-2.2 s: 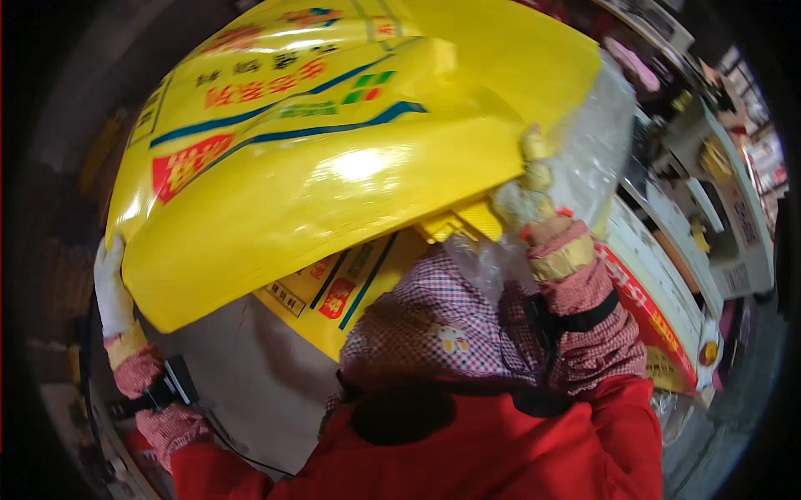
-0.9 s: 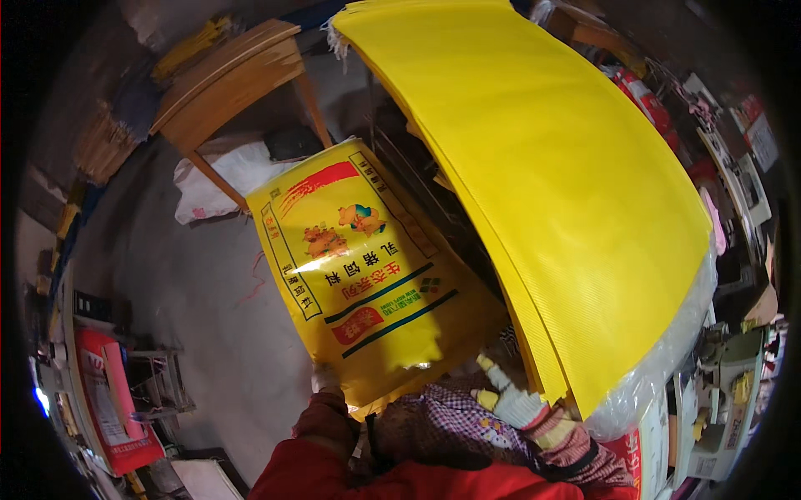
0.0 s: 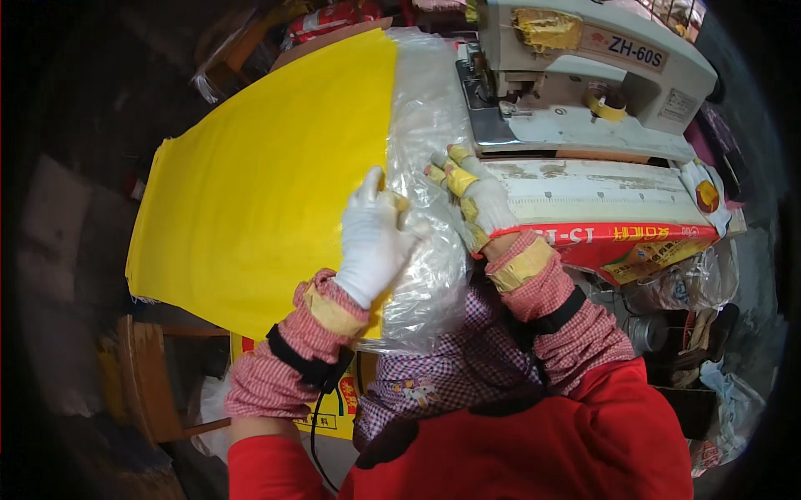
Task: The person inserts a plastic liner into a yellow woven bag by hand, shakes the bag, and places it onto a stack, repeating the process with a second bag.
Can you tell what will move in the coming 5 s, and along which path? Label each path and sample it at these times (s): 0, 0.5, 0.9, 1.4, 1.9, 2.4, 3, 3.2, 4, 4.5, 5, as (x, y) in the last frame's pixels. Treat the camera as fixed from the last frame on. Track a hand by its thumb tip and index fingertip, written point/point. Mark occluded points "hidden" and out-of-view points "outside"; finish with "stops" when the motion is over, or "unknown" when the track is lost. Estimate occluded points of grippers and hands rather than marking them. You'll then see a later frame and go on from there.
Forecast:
yellow woven feed bag: (275, 194) (269, 171) (262, 161) (279, 219) (280, 245) (307, 201) (318, 213) (327, 210) (395, 267) (397, 259) (359, 213)
clear plastic liner: (425, 187) (336, 209) (360, 145) (386, 150) (342, 174) (396, 124) (411, 147) (405, 142) (479, 221) (473, 194) (485, 205)
left hand: (413, 205)/(395, 191) (267, 196)/(279, 195) (357, 187)/(357, 157) (403, 104)/(401, 96) (350, 7)/(347, 10) outside outside outside (448, 85)/(456, 80) (448, 84)/(449, 80) (437, 45)/(443, 37)
right hand: (448, 167)/(447, 146) (354, 343)/(350, 336) (327, 64)/(335, 72) (296, 175)/(311, 170) (298, 206)/(290, 190) (415, 289)/(403, 274) (481, 220)/(483, 185) (467, 214)/(465, 211) (558, 287)/(550, 262) (527, 266)/(521, 265) (479, 134)/(477, 126)

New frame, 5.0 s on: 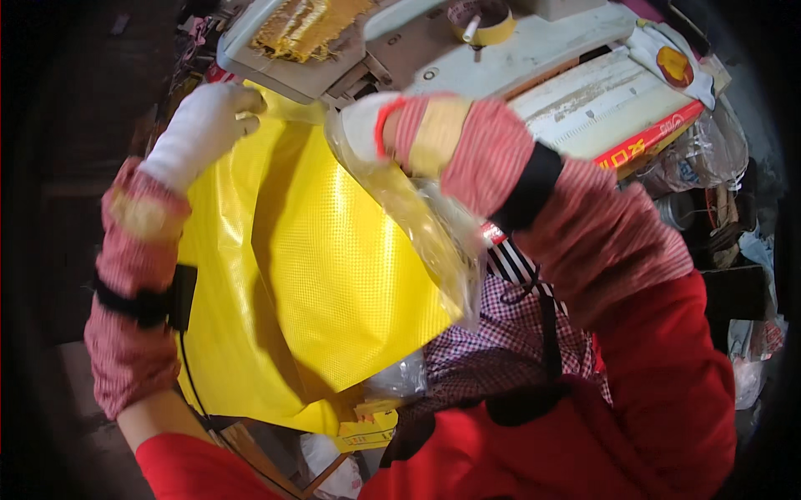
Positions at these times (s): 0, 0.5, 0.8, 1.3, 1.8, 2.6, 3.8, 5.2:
yellow woven feed bag: (325, 262) (306, 191) (315, 289) (288, 265) (303, 278) (283, 241) (280, 206) (199, 168)
clear plastic liner: (413, 219) (370, 198) (379, 200) hidden hidden hidden hidden (205, 150)
left hand: (251, 115)/(253, 99) (422, 355)/(495, 326) (408, 286)/(394, 274) (396, 480)/(379, 473) (425, 450)/(411, 433) (266, 378)/(250, 355) (476, 405)/(453, 387) (345, 184)/(336, 183)
right hand: (363, 155)/(358, 145) (354, 148)/(353, 141) (352, 158)/(354, 153) (348, 213)/(354, 209) (388, 211)/(398, 183) (354, 202)/(353, 197) (358, 217)/(357, 214) (343, 157)/(334, 152)

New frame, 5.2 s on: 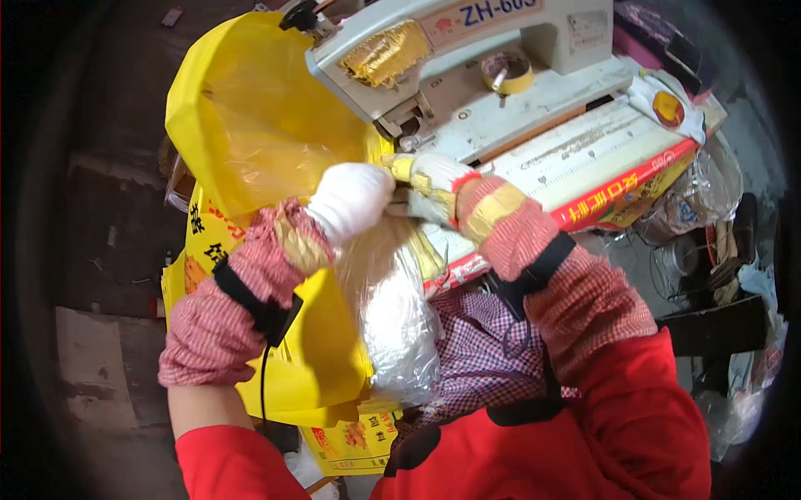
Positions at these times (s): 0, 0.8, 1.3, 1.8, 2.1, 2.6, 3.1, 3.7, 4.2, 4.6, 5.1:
yellow woven feed bag: (263, 156) (231, 271) (241, 356) (327, 470) (347, 443) (365, 421) (358, 424) (351, 454) stops
yellow woven feed bag: (319, 356) (319, 356) (319, 356) (319, 356) (319, 356) (319, 356) (319, 356) (243, 315) (221, 303) (218, 289) (245, 281)
clear plastic liner: (394, 306) (394, 306) (394, 306) (394, 306) (394, 306) (394, 306) (394, 306) (375, 250) (316, 323) (330, 294) (302, 221)
left hand: (384, 197)/(376, 196) (183, 337)/(184, 328) (228, 437)/(234, 426) outside (423, 498)/(426, 496) (435, 465)/(438, 464) (361, 453)/(358, 458) (366, 263)/(340, 253) (250, 299)/(259, 278) (322, 402)/(332, 388) (263, 156)/(260, 124)
right hand: (386, 173)/(377, 170) (230, 374)/(255, 385) (370, 197)/(335, 232) (323, 417)/(329, 414) (354, 369)/(353, 358) (377, 364)/(370, 347) (408, 441)/(382, 438) (403, 221)/(396, 204) (373, 400)/(357, 393) (292, 269)/(289, 262) (244, 213)/(254, 190)

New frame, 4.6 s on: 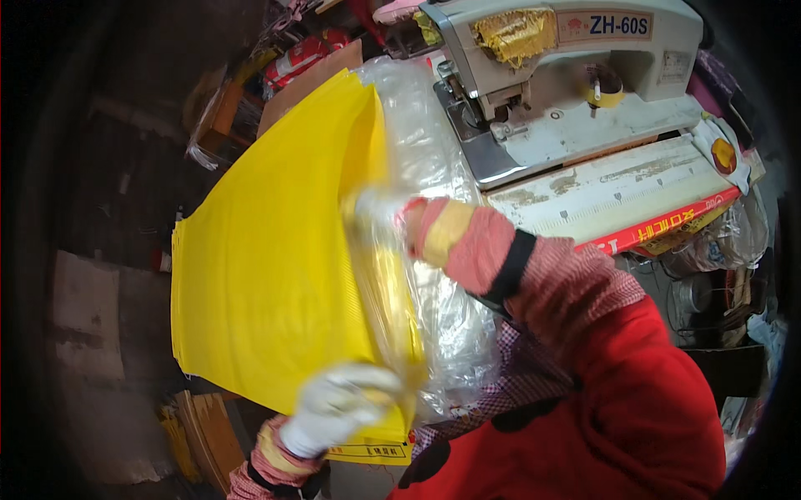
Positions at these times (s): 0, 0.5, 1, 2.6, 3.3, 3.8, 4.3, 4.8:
yellow woven feed bag: (282, 256) (309, 277) (315, 298) (356, 261) (430, 301) (435, 297) (425, 275) (390, 260)
clear plastic liner: (382, 275) (364, 189) (364, 240) (392, 183) (494, 267) (493, 248) (462, 197) (514, 244)
left hand: (381, 402)/(390, 385) (341, 106)/(346, 69) (316, 85)/(316, 80) outside/(265, 9) (434, 121)/(439, 115) (449, 118)/(452, 113) (411, 68)/(414, 64) (516, 160)/(516, 138)
right hand: (343, 241)/(337, 233) (296, 169)/(307, 147) (305, 216)/(316, 216) (481, 246)/(477, 238) (564, 326)/(547, 318) (576, 317)/(570, 308) (517, 233)/(527, 233) (485, 150)/(485, 163)

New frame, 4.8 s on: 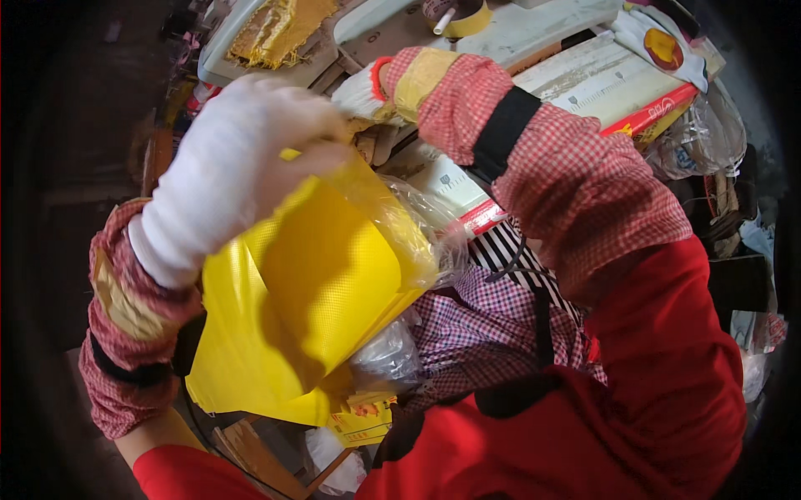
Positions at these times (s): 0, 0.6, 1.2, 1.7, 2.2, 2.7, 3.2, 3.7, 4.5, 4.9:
yellow woven feed bag: (319, 262) (304, 270) (275, 254) (279, 266) (277, 211) (250, 147) (228, 177) (203, 187) (278, 259) (261, 244)
clear plastic liner: (407, 225) (373, 199) hidden hidden hidden hidden hidden (274, 159) (312, 188) (319, 208)
left hand: (322, 170)/(320, 141) (358, 282)/(345, 276) (369, 449)/(354, 439) (399, 442)/(388, 424) (265, 335)/(241, 295) (268, 274)/(237, 245) (376, 376)/(348, 355) (428, 358)/(407, 338) (255, 295)/(237, 273) (398, 352)/(392, 335)
right hand: (335, 145)/(344, 155) (355, 143)/(348, 139) (353, 216)/(366, 208) (357, 199)/(371, 164) (397, 150)/(397, 155) (324, 208)/(319, 197) (328, 208)/(324, 198) (336, 206)/(330, 198) (378, 212)/(377, 199) (402, 211)/(391, 176)

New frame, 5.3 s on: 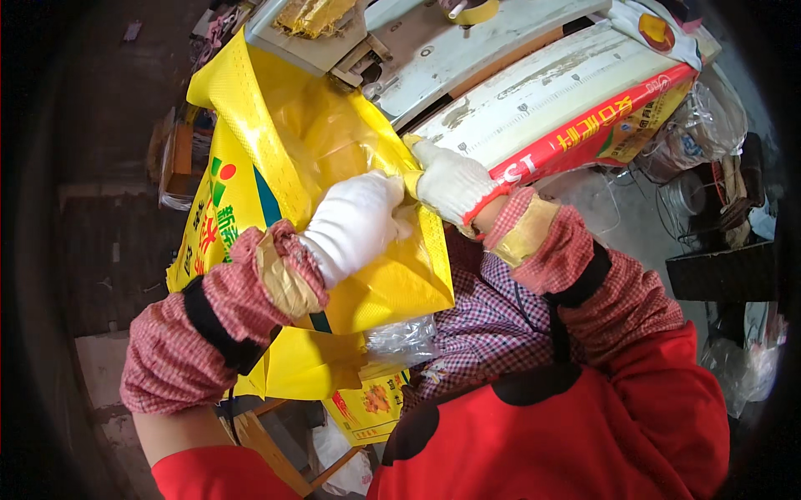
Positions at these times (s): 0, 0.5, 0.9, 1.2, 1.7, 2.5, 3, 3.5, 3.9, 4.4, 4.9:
yellow woven feed bag: (288, 200) (286, 195) (287, 189) (301, 212) (242, 131) (184, 202) (268, 296) (287, 396) (352, 423) (365, 412) (375, 401)
clear plastic liner: (344, 156) (362, 196) (375, 202) (364, 192) (291, 103) (188, 182) hidden hidden hidden hidden hidden
left hand: (400, 231)/(388, 203) (381, 185)/(373, 182) (380, 172)/(360, 159) (367, 157)/(349, 145) (379, 199)/(360, 175) (114, 318)/(100, 307) (303, 410)/(308, 384) outside/(332, 491) (450, 480)/(449, 471) (469, 443)/(472, 445) (440, 436)/(445, 441)
right hand: (410, 177)/(417, 157) (398, 244)/(386, 237) (395, 182)/(388, 187) (412, 184)/(405, 189) (380, 143)/(383, 149) (272, 258)/(282, 249) (391, 406)/(377, 399) (329, 277)/(332, 292) (379, 355)/(369, 349) (360, 358)/(348, 347) (387, 423)/(366, 404)

